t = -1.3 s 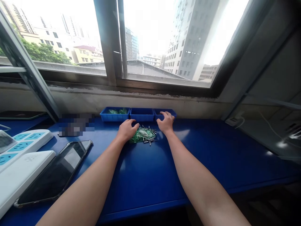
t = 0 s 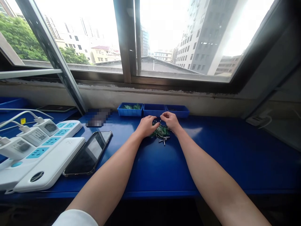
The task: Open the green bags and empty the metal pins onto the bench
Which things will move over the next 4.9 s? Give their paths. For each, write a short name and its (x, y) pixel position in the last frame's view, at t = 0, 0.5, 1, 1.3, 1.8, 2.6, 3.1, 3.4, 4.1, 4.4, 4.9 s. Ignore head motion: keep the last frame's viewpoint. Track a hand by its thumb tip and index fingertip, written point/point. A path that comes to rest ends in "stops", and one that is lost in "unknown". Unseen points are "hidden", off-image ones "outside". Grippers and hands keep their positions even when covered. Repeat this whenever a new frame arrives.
small metal pin: (160, 121) (157, 118) (157, 119) (157, 117) (155, 117) hidden hidden hidden hidden hidden hidden
left hand: (160, 123)/(158, 118) (155, 118)/(157, 119) (155, 118)/(156, 121) (154, 116)/(152, 123) (152, 115)/(151, 122) (146, 120)/(148, 118) (150, 120)/(150, 119) (151, 120)/(150, 119) (158, 121)/(158, 119) (158, 118)/(159, 119) (153, 117)/(155, 118)
right hand: (160, 116)/(161, 117) (160, 116)/(161, 117) (160, 119)/(161, 122) (159, 116)/(160, 121) (158, 118)/(157, 118) (171, 115)/(171, 111) (156, 117)/(157, 120) (154, 121)/(155, 121) (160, 116)/(158, 114) (161, 113)/(162, 115) (159, 115)/(159, 117)

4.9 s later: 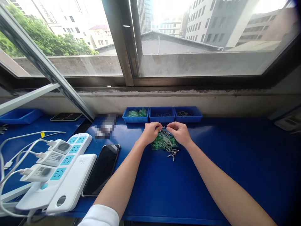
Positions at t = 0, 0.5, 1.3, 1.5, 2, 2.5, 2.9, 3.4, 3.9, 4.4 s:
small metal pin: (165, 127) (162, 128) (172, 117) (181, 114) hidden hidden hidden hidden hidden hidden
left hand: (161, 128)/(163, 129) (156, 129)/(160, 130) (153, 126)/(155, 123) (152, 126)/(155, 123) (159, 131)/(158, 126) (161, 133)/(161, 132) (162, 133)/(162, 132) (165, 132)/(165, 131) (165, 131)/(164, 128) (163, 129)/(161, 130)
right hand: (168, 128)/(167, 128) (168, 131)/(165, 130) (178, 126)/(176, 121) (185, 122)/(183, 116) (167, 130)/(167, 126) (165, 130)/(165, 134) (165, 131)/(166, 134) (167, 126)/(166, 129) (164, 130)/(165, 126) (166, 130)/(165, 130)

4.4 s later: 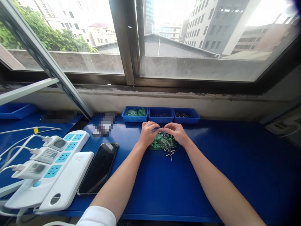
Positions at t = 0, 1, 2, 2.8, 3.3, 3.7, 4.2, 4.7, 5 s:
small metal pin: hidden hidden hidden (162, 130) (161, 128) (164, 121) (166, 122) (177, 111) hidden
left hand: (162, 128)/(160, 129) (152, 126)/(153, 125) (157, 128)/(159, 126) (159, 129)/(161, 131) (157, 126)/(159, 127) (155, 127)/(156, 125) (156, 128)/(157, 127) (155, 129)/(156, 127) (158, 130)/(158, 127)
right hand: (165, 129)/(164, 129) (168, 122)/(167, 115) (170, 128)/(164, 124) (164, 130)/(164, 129) (166, 133)/(163, 130) (168, 128)/(167, 123) (170, 128)/(168, 124) (177, 121)/(177, 113) (173, 124)/(172, 120)

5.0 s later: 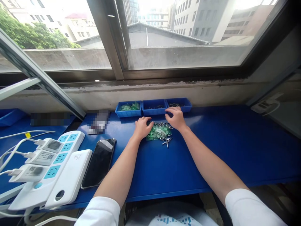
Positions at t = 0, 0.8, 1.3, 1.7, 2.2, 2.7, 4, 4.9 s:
small metal pin: hidden hidden (158, 119) (156, 120) (160, 119) (171, 109) hidden hidden
left hand: (153, 122)/(152, 119) (156, 124)/(156, 122) (156, 122)/(157, 122) (155, 121)/(156, 123) (150, 118)/(150, 117) (147, 117)/(145, 117) (153, 123)/(154, 123) (154, 120)/(155, 120)
right hand: (167, 114)/(165, 110) (160, 119)/(159, 119) (159, 118)/(158, 116) (160, 121)/(158, 119) (165, 119)/(163, 119) (173, 114)/(172, 108) (158, 124)/(159, 123) (161, 121)/(159, 119)

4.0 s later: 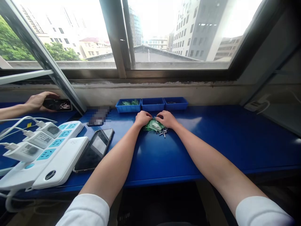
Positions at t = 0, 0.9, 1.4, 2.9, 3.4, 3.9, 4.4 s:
left hand: (151, 119)/(152, 119) (152, 114)/(153, 114) (152, 112)/(151, 112) (144, 115)/(144, 115) (155, 118)/(153, 116) (156, 120)/(154, 119) (156, 117)/(156, 113)
right hand: (156, 119)/(156, 118) (158, 114)/(157, 113) (159, 113)/(157, 113) (168, 105)/(167, 99) (157, 117)/(158, 113) (157, 119)/(157, 119) (159, 114)/(158, 114)

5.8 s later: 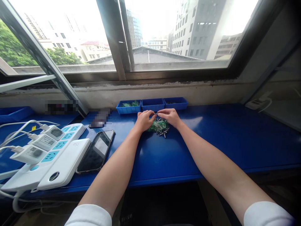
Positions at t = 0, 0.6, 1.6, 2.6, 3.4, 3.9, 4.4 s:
small metal pin: hidden hidden (155, 117) (155, 118) (155, 113) (167, 100) hidden
left hand: (155, 115)/(155, 115) (148, 116)/(147, 113) (154, 119)/(154, 119) (155, 119)/(155, 120) (153, 115)/(154, 116) (152, 117)/(151, 116) (153, 118)/(154, 119)
right hand: (159, 115)/(158, 113) (156, 111)/(153, 102) (157, 119)/(156, 120) (156, 119)/(156, 120) (158, 113)/(158, 113) (165, 111)/(168, 103) (165, 113)/(166, 104)

